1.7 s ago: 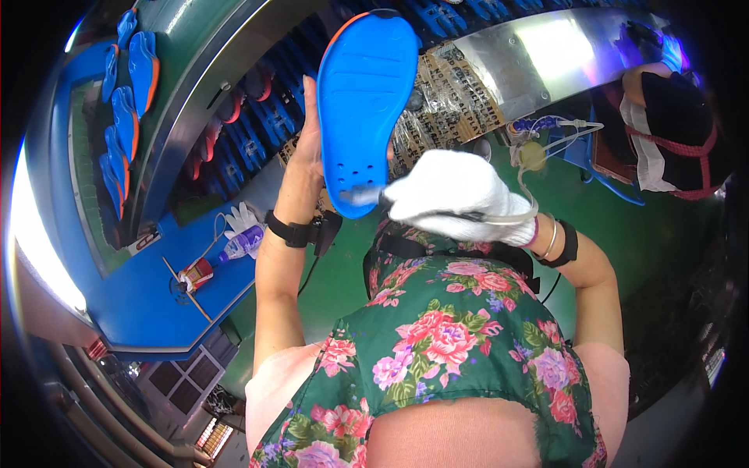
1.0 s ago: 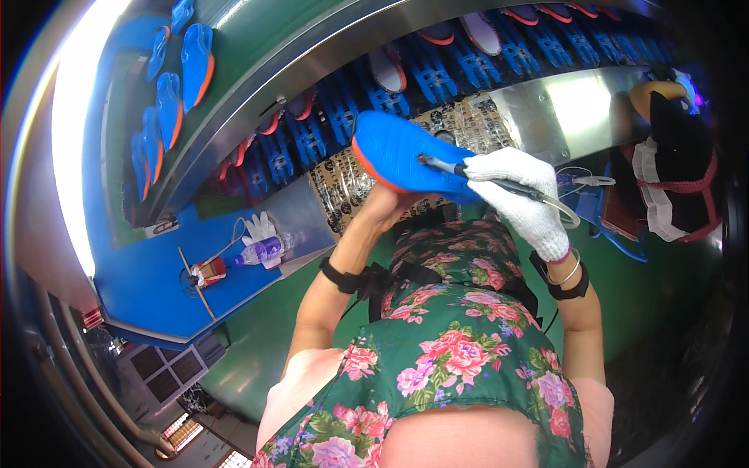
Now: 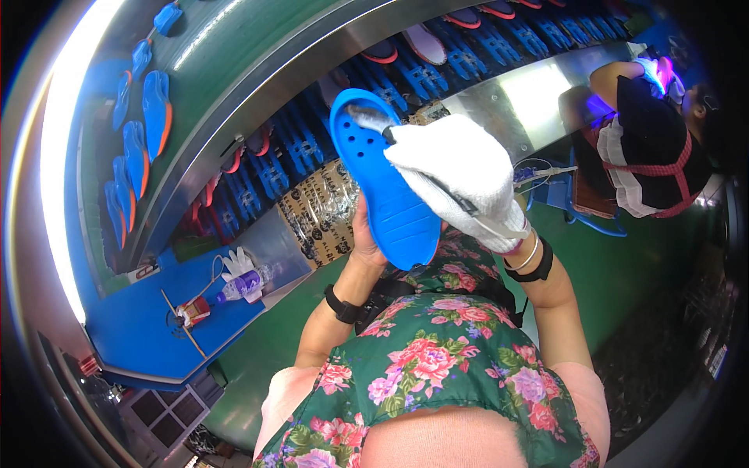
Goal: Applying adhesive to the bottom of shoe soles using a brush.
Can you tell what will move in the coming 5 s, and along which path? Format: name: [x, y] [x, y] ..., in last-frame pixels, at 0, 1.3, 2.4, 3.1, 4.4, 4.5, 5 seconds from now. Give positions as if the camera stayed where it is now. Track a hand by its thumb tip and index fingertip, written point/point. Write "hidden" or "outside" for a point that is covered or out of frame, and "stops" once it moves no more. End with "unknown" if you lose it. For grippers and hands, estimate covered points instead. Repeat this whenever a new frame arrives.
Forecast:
black-handled glue brush with feed tube: [410, 152] [394, 198] [404, 249] [421, 232] [426, 151] [426, 203] [475, 161]
blue shoe sole with orange edge: [384, 181] [343, 147] [344, 137] [382, 131] [390, 153] [371, 148] [243, 31]
left hand: [343, 188]/[400, 166] [314, 164]/[378, 130] [299, 150]/[375, 121] [329, 136]/[398, 126] [353, 151]/[409, 149] [317, 151]/[390, 136] [205, 72]/[261, 24]
right hand: [417, 187]/[404, 166] [397, 216]/[387, 208] [404, 262]/[394, 254] [424, 246]/[415, 235] [430, 171]/[417, 157] [429, 215]/[423, 201] [476, 166]/[474, 152]

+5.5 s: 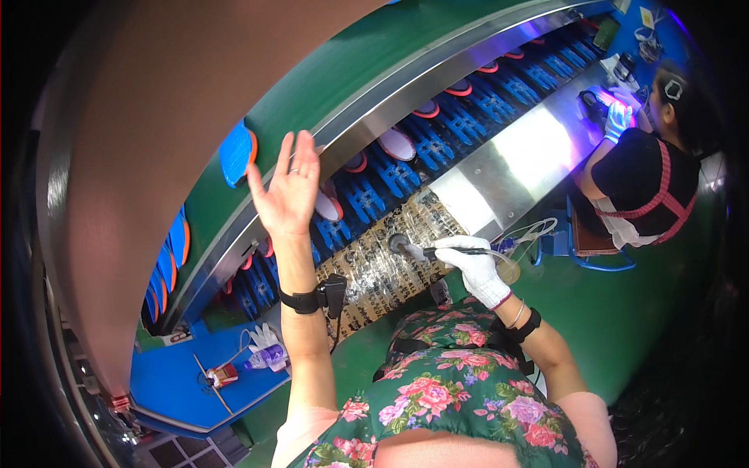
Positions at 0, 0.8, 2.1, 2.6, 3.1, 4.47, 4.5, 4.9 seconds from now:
black-handled glue brush with feed tube: [445, 252] [485, 241] [426, 250] [395, 217] [386, 241] [408, 275] [406, 276] [406, 288]
blue shoe sole with orange edge: hidden [337, 17] [376, 249] [382, 251] [379, 252] [353, 245] [353, 244] [348, 236]
left hand: [245, 163]/[293, 132] [350, 29]/[334, 4] [373, 275]/[391, 231] [331, 253]/[374, 220] [335, 253]/[376, 223] [309, 251]/[380, 246] [309, 250]/[380, 246] [304, 243]/[370, 221]
right hand: [442, 255]/[438, 245] [481, 246]/[476, 241] [444, 258]/[440, 239] [399, 233]/[388, 213] [398, 264]/[382, 248] [409, 293]/[401, 281] [410, 289]/[403, 276] [413, 300]/[403, 293]

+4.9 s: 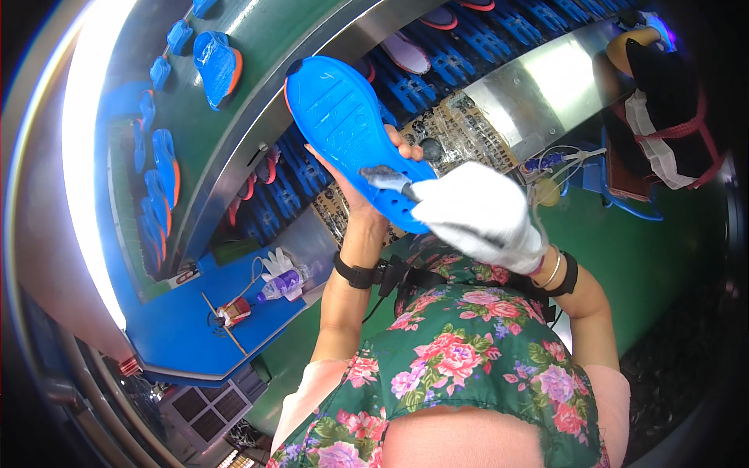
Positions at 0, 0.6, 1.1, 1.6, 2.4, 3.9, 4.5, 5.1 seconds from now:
black-handled glue brush with feed tube: [427, 204] [441, 230] [445, 220] [475, 151] [471, 142] [440, 193] [448, 211] [463, 233]
blue shoe sole with orange edge: [355, 143] [367, 125] [410, 126] [425, 149] [429, 149] [384, 110] [392, 110] [429, 121]
left hand: [303, 154]/[381, 123] [300, 122]/[390, 100] [342, 88]/[427, 104] [404, 139]/[430, 127] [391, 163]/[444, 143] [348, 124]/[413, 87] [349, 126]/[431, 106] [369, 126]/[446, 112]
right hand: [436, 219]/[424, 210] [441, 246]/[427, 233] [440, 232]/[429, 225] [475, 158]/[471, 141] [472, 152]/[468, 136] [441, 204]/[430, 193] [451, 224]/[438, 215] [464, 242]/[458, 233]

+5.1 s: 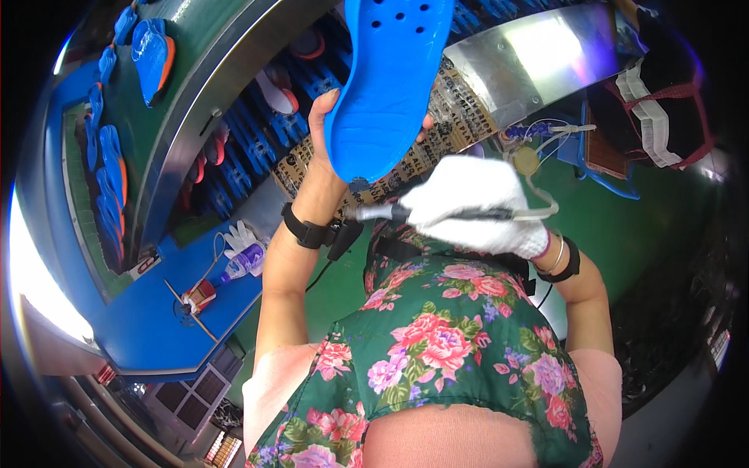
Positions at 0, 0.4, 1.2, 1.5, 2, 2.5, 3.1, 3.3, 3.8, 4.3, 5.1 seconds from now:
black-handled glue brush with feed tube: [427, 214] [433, 209] [437, 179] [434, 193] [475, 137] [451, 141] [449, 149] [452, 148] [456, 147] [489, 139] [499, 132]
blue shoe sole with orange edge: [152, 58] [152, 58] [152, 58] [152, 58] [152, 58] [152, 58] [143, 90] [141, 91] [129, 101] stops
blue shoe sole with orange edge: [389, 82] [404, 94] [387, 100] [368, 82] [182, 13] [166, 19] stops
left hand: [316, 90]/[410, 71] [339, 93]/[422, 96] [343, 99]/[408, 94] [317, 99]/[391, 76] [134, 69]/outside [165, 55]/outside [163, 91]/[121, 115] [157, 97]/[122, 121] [130, 127]/[111, 136] unknown
right hand: [428, 224]/[422, 216] [433, 222]/[430, 217] [432, 189]/[420, 178] [433, 206]/[425, 190] [485, 142]/[475, 121] [450, 146]/[447, 131] [450, 152]/[445, 137] [452, 151]/[448, 137] [457, 148]/[453, 134] [489, 142]/[482, 129] [497, 136]/[490, 121]

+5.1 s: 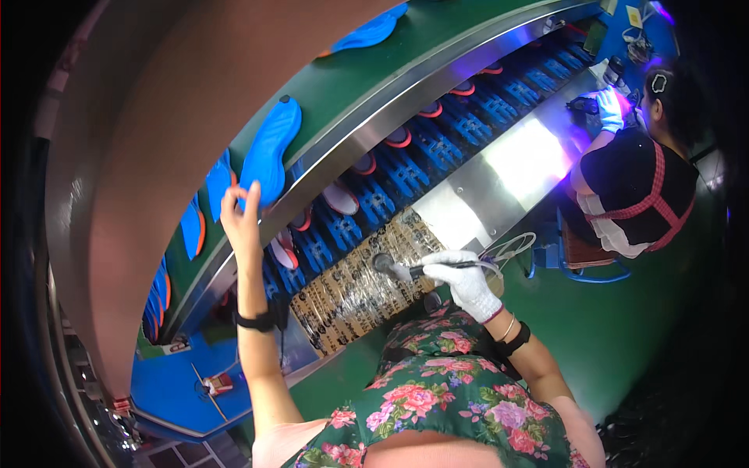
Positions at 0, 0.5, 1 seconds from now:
black-handled glue brush with feed tube: [431, 269] [389, 279] [348, 302]
blue shoe sole with orange edge: [269, 154] [330, 253] [350, 302]
left hand: [257, 189]/[249, 202] [336, 275]/[347, 244] [302, 297]/[347, 276]
right hand: [429, 272]/[424, 263] [400, 283]/[389, 267] [352, 307]/[344, 294]

